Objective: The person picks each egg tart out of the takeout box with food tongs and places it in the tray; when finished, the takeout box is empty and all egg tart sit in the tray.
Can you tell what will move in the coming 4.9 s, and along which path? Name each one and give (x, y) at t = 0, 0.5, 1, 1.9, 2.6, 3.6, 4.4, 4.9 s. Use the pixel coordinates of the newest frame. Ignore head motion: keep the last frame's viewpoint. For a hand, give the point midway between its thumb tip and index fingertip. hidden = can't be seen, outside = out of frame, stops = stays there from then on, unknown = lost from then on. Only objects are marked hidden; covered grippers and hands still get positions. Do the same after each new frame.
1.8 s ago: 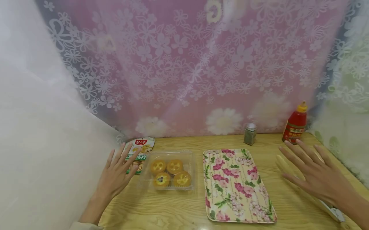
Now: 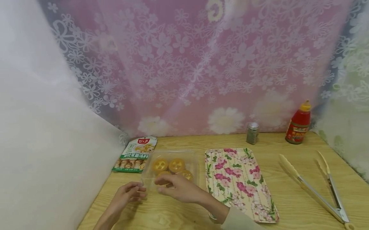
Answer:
clear plastic takeout box with hinged lid: (172, 169) (172, 169) (172, 169) (173, 169) (172, 169) (173, 165) (172, 165) (173, 162)
right hand: (159, 185) (153, 189) (152, 191) (148, 189) (148, 189) (148, 176) (171, 145) (188, 127)

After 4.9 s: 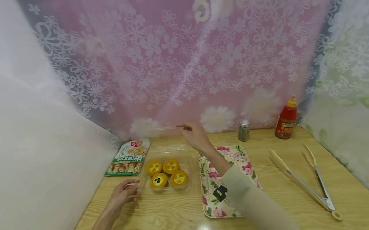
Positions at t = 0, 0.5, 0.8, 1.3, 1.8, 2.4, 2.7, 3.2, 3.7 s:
right hand: (181, 128) (187, 121) (189, 123) (192, 135) (192, 140) (193, 143) (197, 142) (217, 141) (249, 148)

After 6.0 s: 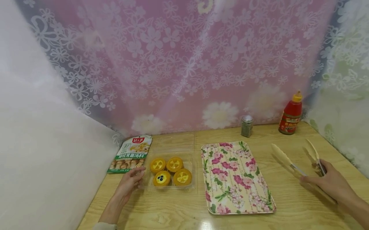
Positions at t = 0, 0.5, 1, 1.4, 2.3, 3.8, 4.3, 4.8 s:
metal food tongs with cream tips: (311, 174) (294, 160) (263, 156) (242, 157) (203, 165) (192, 165) (193, 164) (198, 159)
egg tart with yellow fruit pieces: (175, 164) (175, 164) (175, 164) (175, 164) (175, 164) (175, 164) (175, 162) (176, 155)
right hand: (312, 165) (294, 154) (260, 153) (238, 154) (202, 163) (193, 171) (193, 165) (198, 158)

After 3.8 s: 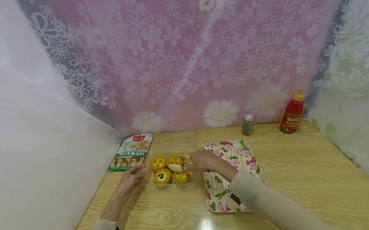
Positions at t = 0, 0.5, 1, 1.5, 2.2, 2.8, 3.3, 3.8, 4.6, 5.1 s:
metal food tongs with cream tips: (193, 164) (193, 162) (199, 158) (217, 148) (235, 149) (235, 156) (235, 156) (235, 156) (235, 152) (226, 148)
egg tart with yellow fruit pieces: (175, 162) (175, 160) (176, 153) (193, 141) (214, 141) (216, 150) stops
right hand: (193, 169) (193, 164) (198, 156) (216, 146) (235, 146) (236, 154) (235, 155) (235, 155) (235, 149) (227, 145)

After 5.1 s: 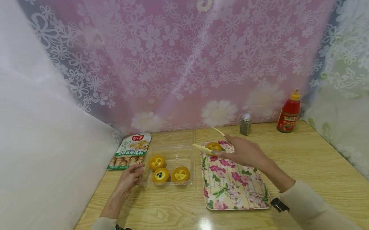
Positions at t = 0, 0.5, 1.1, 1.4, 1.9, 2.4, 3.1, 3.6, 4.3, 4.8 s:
metal food tongs with cream tips: (224, 147) (211, 157) (202, 170) (199, 169) (197, 167) (196, 167) (194, 168) (194, 169) (194, 165) (195, 160)
egg tart with yellow fruit pieces: (180, 174) (180, 174) (180, 174) (180, 174) (178, 173) (179, 171) (179, 171) (178, 171) (177, 164) (177, 156)
right hand: (224, 144) (212, 156) (200, 169) (198, 170) (196, 170) (195, 167) (196, 173) (196, 174) (193, 168) (195, 159)

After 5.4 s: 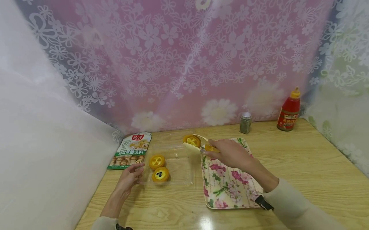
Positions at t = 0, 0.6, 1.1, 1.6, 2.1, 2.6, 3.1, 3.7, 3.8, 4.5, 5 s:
metal food tongs with cream tips: (209, 148) (233, 144) (246, 148) (250, 152) (252, 153) (250, 152) (250, 150) (241, 149) (238, 150) (206, 162) (191, 168)
egg tart with yellow fruit pieces: (192, 142) (215, 137) (229, 139) (234, 145) stops
right hand: (211, 147) (233, 144) (246, 146) (252, 150) (252, 153) (251, 152) (253, 148) (241, 148) (239, 149) (205, 161) (190, 167)

